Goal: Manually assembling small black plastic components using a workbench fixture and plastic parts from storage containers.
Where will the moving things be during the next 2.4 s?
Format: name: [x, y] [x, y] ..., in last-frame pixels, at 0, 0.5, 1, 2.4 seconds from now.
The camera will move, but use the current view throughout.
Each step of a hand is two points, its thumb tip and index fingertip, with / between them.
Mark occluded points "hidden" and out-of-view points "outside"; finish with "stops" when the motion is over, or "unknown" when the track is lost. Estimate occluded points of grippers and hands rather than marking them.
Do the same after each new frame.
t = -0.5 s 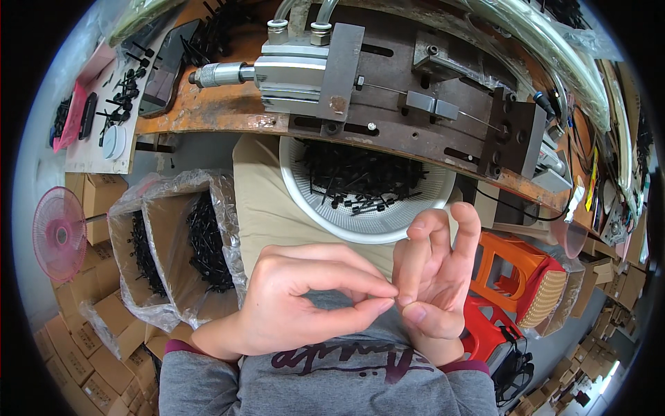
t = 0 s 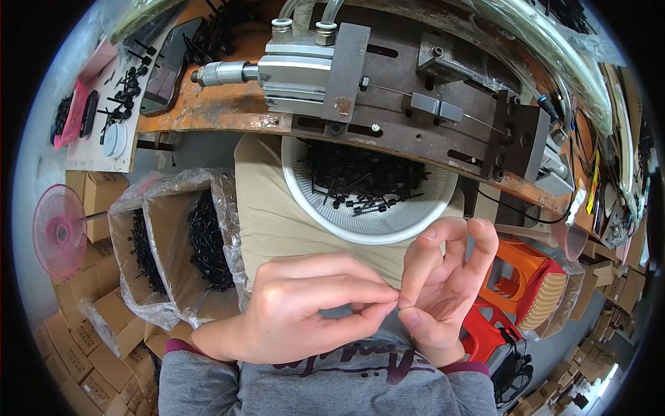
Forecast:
left hand: [377, 304]/[391, 293] [382, 302]/[387, 299] [375, 299]/[375, 300] [340, 283]/[331, 284]
right hand: [400, 314]/[476, 209] [396, 315]/[471, 212] [388, 310]/[467, 193] [443, 317]/[470, 168]

